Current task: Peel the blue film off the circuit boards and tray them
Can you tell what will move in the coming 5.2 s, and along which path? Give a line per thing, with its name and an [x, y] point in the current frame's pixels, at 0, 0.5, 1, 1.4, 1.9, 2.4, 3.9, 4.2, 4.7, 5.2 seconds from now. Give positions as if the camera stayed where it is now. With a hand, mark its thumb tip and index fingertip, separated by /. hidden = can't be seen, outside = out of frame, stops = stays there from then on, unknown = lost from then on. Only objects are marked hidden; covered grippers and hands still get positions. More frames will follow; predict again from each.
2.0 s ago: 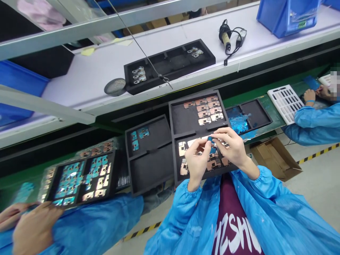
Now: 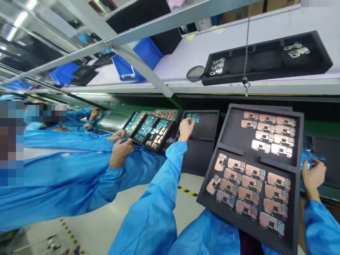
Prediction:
copper circuit board: [194, 118] [199, 135] [210, 171] [267, 215] [266, 219] [266, 217] [246, 133] stops
blue film piece: hidden hidden [208, 167] [266, 213] [267, 219] [268, 220] [292, 162] [305, 161] hidden hidden
right hand: [305, 162]/[310, 160] [325, 226]/[322, 222] [279, 231]/[281, 211] [268, 219]/[265, 207] [275, 216]/[265, 206] [279, 214]/[273, 211] [294, 164]/[293, 165] [302, 163]/[304, 163] [317, 216]/[317, 214] outside

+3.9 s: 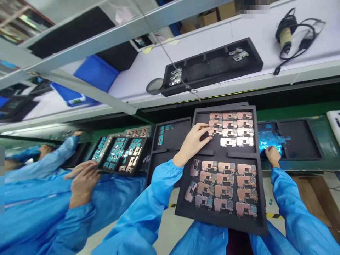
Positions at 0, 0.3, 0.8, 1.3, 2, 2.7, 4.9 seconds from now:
copper circuit board: [169, 127] [169, 127] [167, 130] [164, 133] [230, 181] [240, 190] [216, 140]
blue film piece: [267, 147] [276, 143] hidden hidden hidden hidden hidden
blue film piece: hidden hidden hidden hidden [228, 193] [243, 203] hidden
left hand: [208, 135]/[211, 130] [159, 133]/[163, 131] [172, 124]/[168, 128] [168, 133]/[160, 134] [224, 203]/[229, 199] [244, 205]/[244, 189] [160, 141]/[159, 139]
right hand: [269, 148]/[269, 149] [273, 145]/[276, 145] [290, 188]/[291, 186] [305, 199]/[301, 192] [230, 203]/[232, 193] [253, 201]/[245, 193] unknown

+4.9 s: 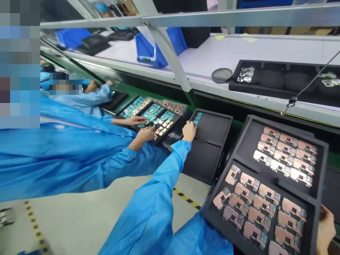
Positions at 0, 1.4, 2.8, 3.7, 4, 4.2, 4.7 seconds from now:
copper circuit board: [195, 123] outside outside [261, 133] [260, 133] [259, 132] [259, 130]
blue film piece: [195, 123] outside [307, 254] [329, 213] [308, 192] [301, 185] [309, 194]
left hand: [197, 128]/[196, 126] outside/[305, 250] outside/[297, 232] [260, 132]/[260, 129] [258, 131]/[258, 132] [251, 130]/[252, 130] [258, 130]/[254, 129]

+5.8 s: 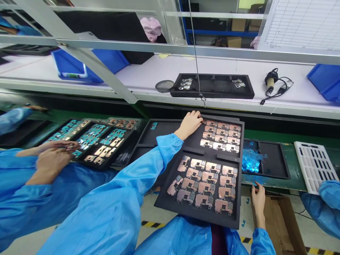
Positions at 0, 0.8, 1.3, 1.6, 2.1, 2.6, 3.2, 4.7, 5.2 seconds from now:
copper circuit board: [154, 126] [153, 125] [152, 125] [153, 124] [183, 189] [213, 206] [210, 209] [216, 210] [209, 192]
blue film piece: [154, 126] [153, 125] [152, 125] [158, 138] [183, 192] [214, 205] [212, 208] [215, 208] [214, 199]
left hand: [200, 123]/[202, 123] [156, 122]/[159, 121] [156, 127]/[156, 126] [154, 127]/[153, 125] [175, 182]/[179, 187] [204, 211]/[209, 198] [207, 209]/[209, 205] [214, 209]/[215, 198] [208, 185]/[208, 180]
right hand: [254, 185]/[255, 183] [256, 190]/[258, 188] [247, 198]/[248, 196] [254, 201]/[253, 200] [224, 198]/[223, 181] [213, 210]/[222, 202] [212, 210]/[212, 199] [221, 214]/[215, 212] [224, 229]/[219, 233]

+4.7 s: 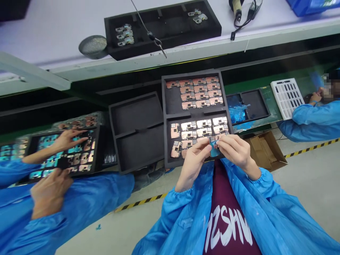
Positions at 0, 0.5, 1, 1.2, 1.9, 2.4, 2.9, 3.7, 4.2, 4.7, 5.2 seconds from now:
copper circuit board: [214, 147] [204, 137] [173, 89] [175, 90] [174, 88] stops
copper circuit board: [176, 149] [176, 149] [176, 149] [176, 149] [176, 149] [176, 149] [176, 145] [167, 150] [172, 154] [160, 154] [162, 149]
blue film piece: [214, 147] [210, 140] [241, 114] [238, 112] [237, 111] [241, 105] hidden hidden hidden hidden hidden
left hand: [212, 145]/[211, 141] [200, 130]/[199, 129] [172, 86]/[176, 89] [172, 88]/[177, 88] [172, 90]/[176, 91] [149, 112]/[154, 108] [176, 151]/[173, 147] [169, 151]/[165, 147] [172, 155]/[174, 154] [160, 152]/[163, 152] [167, 149]/[161, 147]
right hand: [219, 147]/[214, 147] [223, 154]/[220, 155] [242, 110]/[242, 113] [237, 111]/[237, 113] [237, 111]/[237, 110] [242, 105]/[243, 102] [184, 131]/[178, 127] [190, 148]/[181, 143] [191, 152]/[180, 150] [192, 155]/[181, 154] [171, 152]/[172, 144]

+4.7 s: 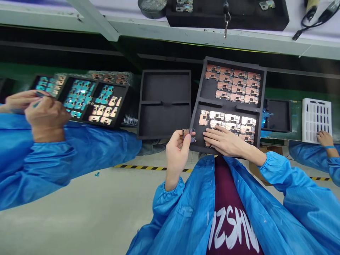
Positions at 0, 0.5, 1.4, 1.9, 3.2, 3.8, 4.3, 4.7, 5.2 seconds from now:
copper circuit board: [189, 135] [192, 131] [203, 139] [204, 140] [200, 142] stops
copper circuit board: [204, 118] [204, 118] [204, 118] [204, 118] [205, 119] [204, 121] [206, 126] [204, 129] [206, 130]
left hand: [190, 134]/[190, 134] [196, 132]/[190, 128] [198, 141]/[201, 140] [201, 139]/[201, 137] [203, 125]/[208, 118] [200, 124]/[207, 120] [203, 130]/[206, 122] [196, 131]/[202, 128] [202, 130]/[202, 128]
right hand: [213, 146]/[203, 141] [200, 137]/[201, 130] [210, 143]/[201, 134] [213, 144]/[209, 145] [232, 136]/[229, 135] [230, 135]/[226, 133] [220, 134]/[215, 132] [218, 139]/[214, 139] [216, 138]/[211, 135]

